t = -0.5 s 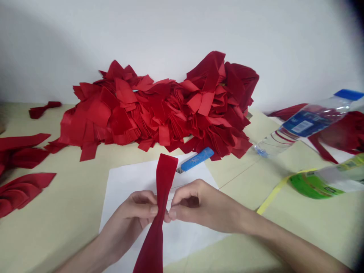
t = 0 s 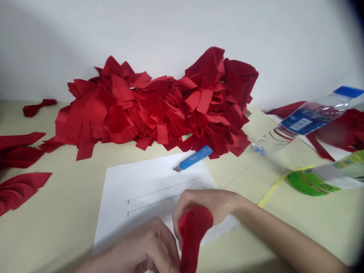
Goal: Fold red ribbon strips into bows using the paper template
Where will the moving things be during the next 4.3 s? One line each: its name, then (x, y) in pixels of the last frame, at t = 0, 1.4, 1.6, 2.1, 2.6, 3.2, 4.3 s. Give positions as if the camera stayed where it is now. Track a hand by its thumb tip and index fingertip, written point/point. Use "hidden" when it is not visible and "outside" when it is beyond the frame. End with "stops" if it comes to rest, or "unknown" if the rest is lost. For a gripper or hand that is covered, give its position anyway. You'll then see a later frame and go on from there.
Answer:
dark red ribbon bow: (191, 243) (166, 217) (164, 214) (163, 211) (159, 208) (161, 208) (168, 186)
left hand: (173, 272)/(176, 266) (166, 212)/(166, 221) (166, 208)/(165, 219) (164, 205)/(165, 215) (161, 199)/(159, 207) (164, 201)/(164, 206) (168, 207)/(167, 187)
right hand: (193, 239)/(186, 245) (174, 211)/(166, 221) (175, 207)/(169, 218) (172, 206)/(166, 217) (168, 200)/(169, 206) (164, 206)/(161, 200) (169, 185)/(176, 190)

